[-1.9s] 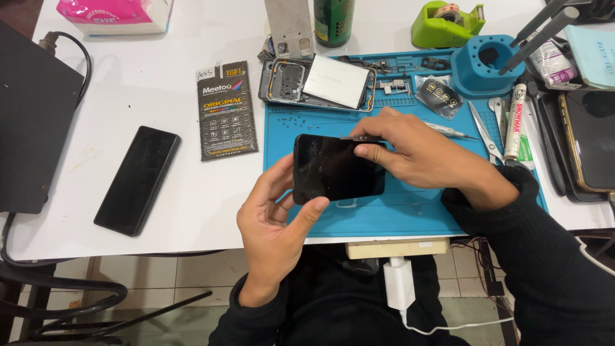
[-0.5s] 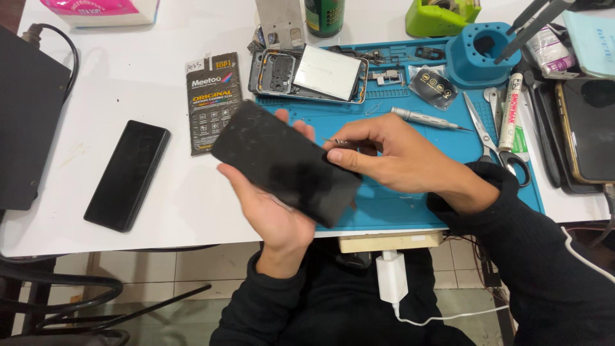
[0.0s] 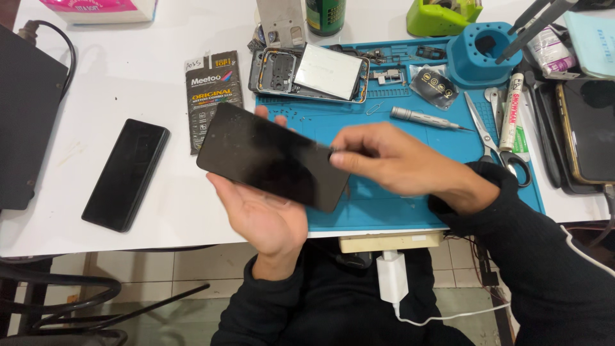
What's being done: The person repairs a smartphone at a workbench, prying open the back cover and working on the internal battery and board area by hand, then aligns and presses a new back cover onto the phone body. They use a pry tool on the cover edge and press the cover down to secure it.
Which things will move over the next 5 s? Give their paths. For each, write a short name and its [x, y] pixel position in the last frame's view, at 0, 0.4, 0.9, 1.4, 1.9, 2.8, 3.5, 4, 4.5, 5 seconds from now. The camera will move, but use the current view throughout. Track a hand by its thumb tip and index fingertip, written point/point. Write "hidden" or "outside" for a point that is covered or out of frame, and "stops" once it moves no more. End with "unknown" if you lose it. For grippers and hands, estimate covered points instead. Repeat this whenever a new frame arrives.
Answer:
black-screen smartphone with exposed internals: [274, 159] [323, 141] [305, 185] [322, 174] [336, 181] [334, 178] [340, 177] [334, 178] stops
thin metal pry tool: hidden hidden hidden hidden hidden hidden [447, 111] [513, 141] [456, 182] [456, 182]
left hand: [205, 174]/[231, 118] [276, 175]/[267, 161] [261, 199]/[264, 202] [291, 189]/[300, 156] [298, 185]/[308, 175] [314, 178]/[278, 126] [333, 209]/[310, 144] [379, 204]/[379, 162] [393, 203]/[377, 152] [393, 202]/[377, 152]
right hand: [334, 160]/[334, 167] [365, 132]/[361, 116] [361, 178]/[338, 163] [374, 181]/[327, 169] [336, 166]/[323, 166] [327, 161]/[331, 158] [425, 119]/[410, 88] [461, 139]/[444, 130] [404, 158]/[408, 167] [406, 155]/[410, 167]

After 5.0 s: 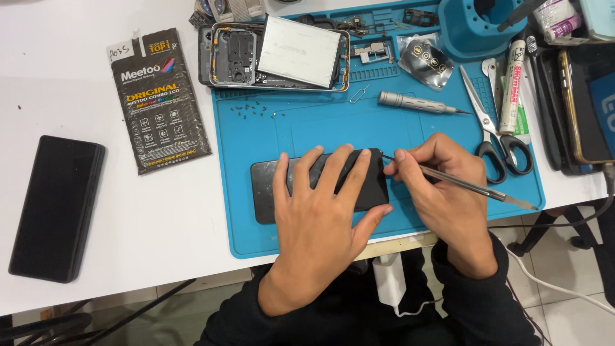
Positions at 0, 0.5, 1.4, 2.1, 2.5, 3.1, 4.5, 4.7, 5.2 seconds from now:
thin metal pry tool: [455, 181] [457, 180] [441, 198] [450, 205] [457, 193] [476, 163] [337, 128] [333, 132] [336, 144]
phone midframe with white battery: [279, 57] [279, 57] [279, 57] [279, 57] [279, 57] [279, 57] [279, 63] [280, 68] [274, 75]
left hand: [388, 210]/[367, 154] [388, 211]/[366, 156] [388, 211]/[364, 156] [385, 211]/[362, 154] [386, 210]/[362, 155] [386, 214]/[363, 157] [251, 110]/[231, 17] [275, 104]/outside [200, 7]/outside
right hand: [398, 152]/[403, 164] [400, 151]/[405, 163] [390, 160]/[397, 160] [391, 168]/[402, 179] [393, 162]/[398, 176] [403, 148]/[400, 172] [341, 122]/[353, 101] [352, 128]/[357, 104] [299, 0]/outside

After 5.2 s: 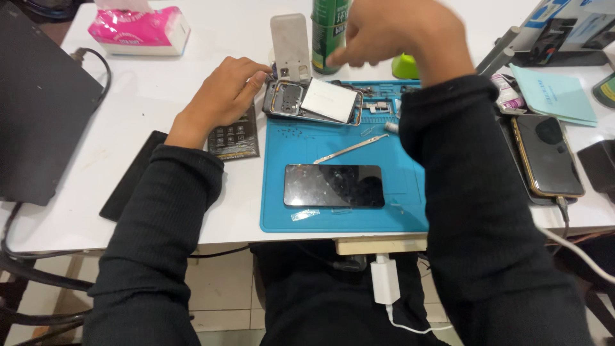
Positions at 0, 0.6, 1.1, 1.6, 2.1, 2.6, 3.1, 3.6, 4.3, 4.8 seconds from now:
phone midframe with white battery: [315, 102] [309, 98] [330, 101] [328, 102] [326, 101] [330, 102] [332, 99] [337, 104] [338, 101] [337, 107]
dark gray phone back cover: hidden hidden [295, 100] [305, 99] [310, 100] [308, 100] [310, 100] [312, 102] stops
left hand: [285, 60]/[290, 57] [297, 123]/[282, 61] [295, 122]/[290, 68] [302, 119]/[299, 69] [307, 123]/[305, 68] [311, 123]/[305, 67] [310, 119]/[307, 70] [305, 92]/[308, 66] [308, 102]/[309, 70] [310, 105]/[307, 70]
right hand: [335, 67]/[357, 59] [320, 132]/[332, 72] [345, 127]/[348, 87] [314, 139]/[327, 74] [316, 120]/[317, 86] [313, 124]/[316, 85] [324, 121]/[317, 87] [337, 132]/[339, 90] [338, 127]/[341, 85] [338, 132]/[335, 86]

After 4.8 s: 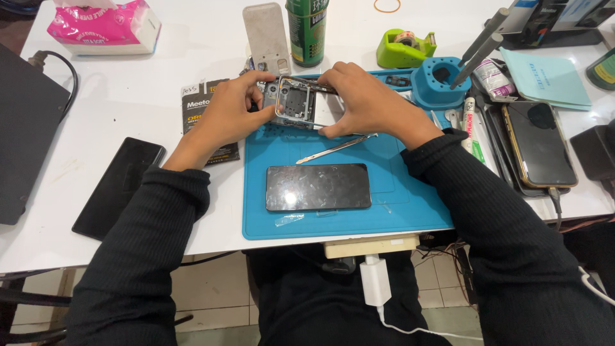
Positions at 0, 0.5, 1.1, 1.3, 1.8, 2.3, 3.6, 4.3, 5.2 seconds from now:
phone midframe with white battery: [319, 106] [322, 106] [320, 104] [320, 102] [318, 95] [306, 95] [341, 68] [292, 91] [289, 103]
dark gray phone back cover: [295, 104] [300, 105] [297, 111] [297, 111] [302, 108] [298, 102] [301, 113] [187, 24] [271, 74]
left hand: [289, 105]/[285, 67] [292, 113]/[292, 72] [306, 146]/[300, 85] [306, 138]/[305, 85] [305, 128]/[305, 71] [303, 109]/[302, 66] [298, 136]/[300, 66] [200, 38]/outside [269, 100]/[249, 22]
right hand: [322, 132]/[316, 82] [320, 131]/[316, 82] [320, 128]/[314, 81] [319, 127]/[313, 78] [318, 123]/[308, 68] [307, 124]/[297, 65] [335, 98]/[333, 41] [286, 121]/[276, 66] [314, 99]/[300, 55]

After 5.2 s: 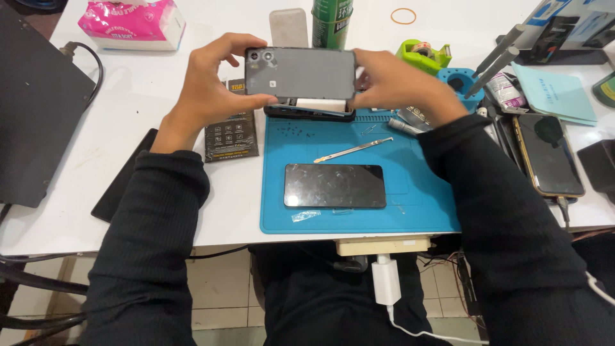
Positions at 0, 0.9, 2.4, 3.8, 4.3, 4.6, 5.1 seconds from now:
dark gray phone back cover: [300, 74] [316, 101] [321, 128] [309, 118] [315, 103] [328, 111] [327, 123]
left hand: [299, 97]/[289, 22] [312, 85]/[321, 75] [323, 108]/[328, 108] [312, 96]/[312, 93] [320, 94]/[321, 88] [307, 84]/[325, 88] [321, 92]/[318, 100]
right hand: [337, 100]/[325, 58] [333, 85]/[329, 79] [333, 104]/[332, 106] [342, 99]/[340, 92] [326, 80]/[327, 85] [327, 81]/[327, 87] [327, 101]/[329, 104]

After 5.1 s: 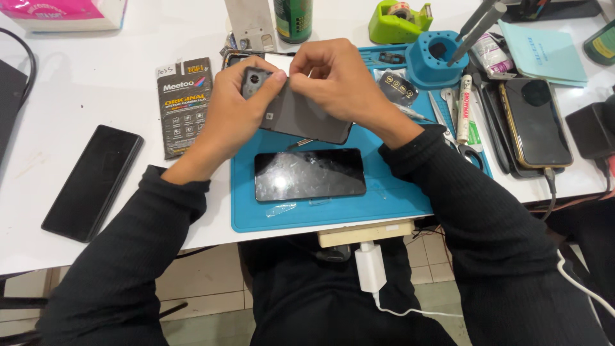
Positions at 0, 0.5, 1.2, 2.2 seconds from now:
dark gray phone back cover: [296, 106] [295, 103] [289, 100] [285, 99]
left hand: [286, 70]/[284, 79] [281, 78]/[278, 83] [276, 64]/[274, 76] [273, 69]/[269, 77]
right hand: [294, 80]/[297, 83] [304, 69]/[298, 76] [292, 74]/[298, 72] [290, 78]/[295, 80]

